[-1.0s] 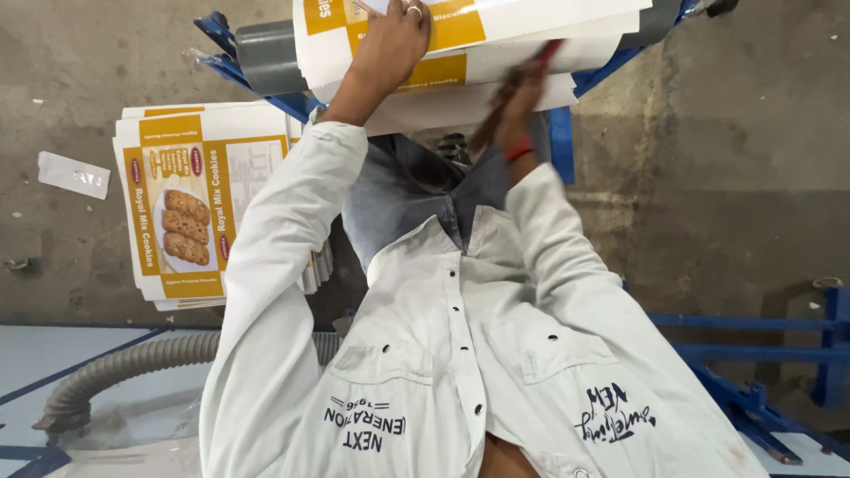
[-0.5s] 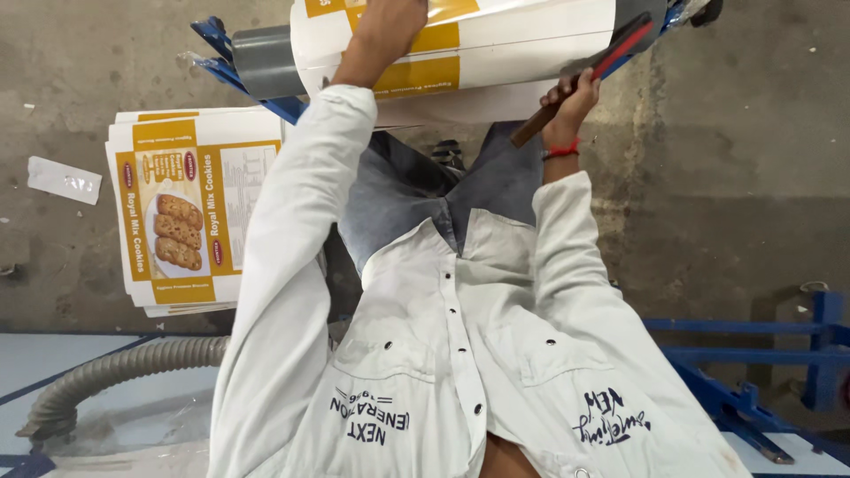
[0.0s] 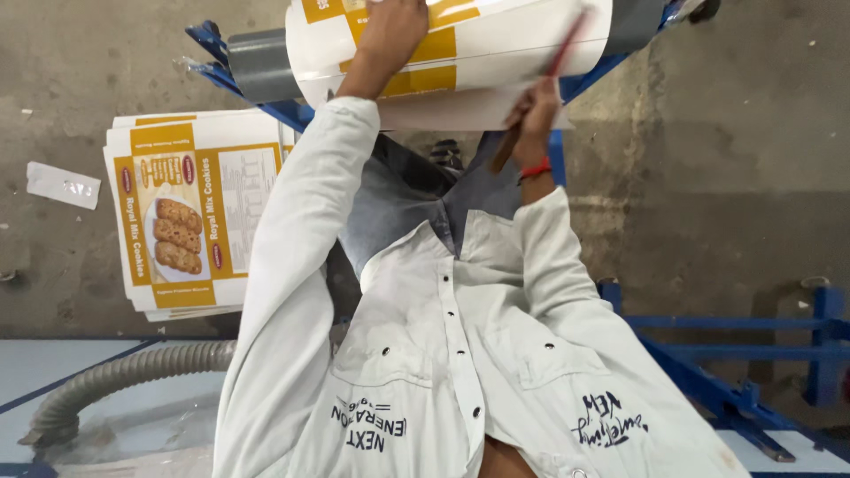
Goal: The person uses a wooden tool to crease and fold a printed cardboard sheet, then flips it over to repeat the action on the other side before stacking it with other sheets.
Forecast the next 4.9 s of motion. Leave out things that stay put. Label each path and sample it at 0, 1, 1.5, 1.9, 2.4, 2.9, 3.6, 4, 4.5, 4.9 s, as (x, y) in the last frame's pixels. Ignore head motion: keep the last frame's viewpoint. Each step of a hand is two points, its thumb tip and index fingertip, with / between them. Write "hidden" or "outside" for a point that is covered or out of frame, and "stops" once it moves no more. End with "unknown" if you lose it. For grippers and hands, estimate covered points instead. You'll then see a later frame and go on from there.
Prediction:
red flat tool with wooden handle: (541, 90) (504, 106) (510, 109) (497, 246) (489, 260) stops
bunch of printed cookie box sheets: (449, 7) (466, 7) (450, 6) (457, 5) (466, 5) (481, 27) (478, 58) (469, 72) (461, 108) (453, 112)
left hand: (412, 16)/(413, 6) (399, 40)/(408, 19) (399, 42)/(409, 26) unknown
right hand: (556, 73)/(539, 93) (507, 77)/(499, 95) (507, 99)/(503, 115) (489, 257)/(494, 237) (598, 30)/(549, 30) (563, 40)/(556, 26) (550, 132)/(546, 109) (548, 139)/(547, 118) (542, 213)/(538, 196) (569, 255)/(556, 265)

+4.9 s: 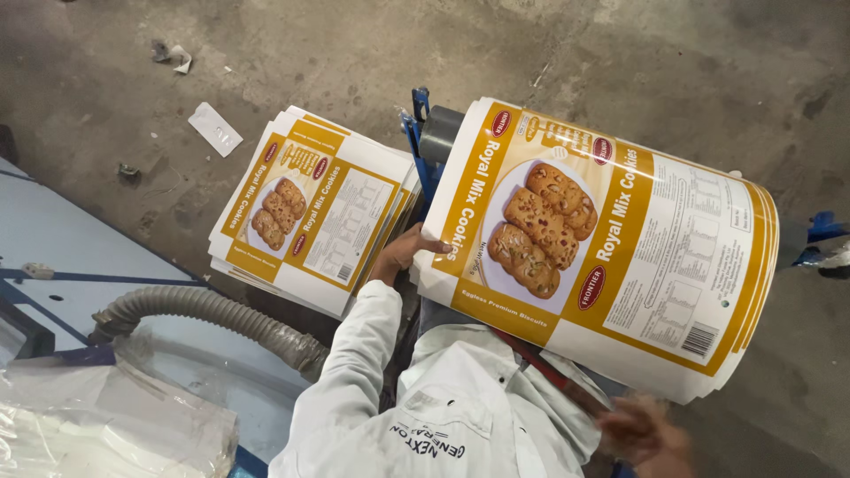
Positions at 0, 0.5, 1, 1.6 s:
bunch of printed cookie box sheets: (604, 236) (602, 234) (614, 216) (508, 211)
left hand: (446, 250)/(442, 230) (449, 235)/(452, 233) (322, 153)/(396, 126) (372, 221)/(381, 210)
right hand: (650, 401)/(629, 405) (711, 296)/(703, 284) (720, 310)/(721, 282) (482, 297)/(455, 291)

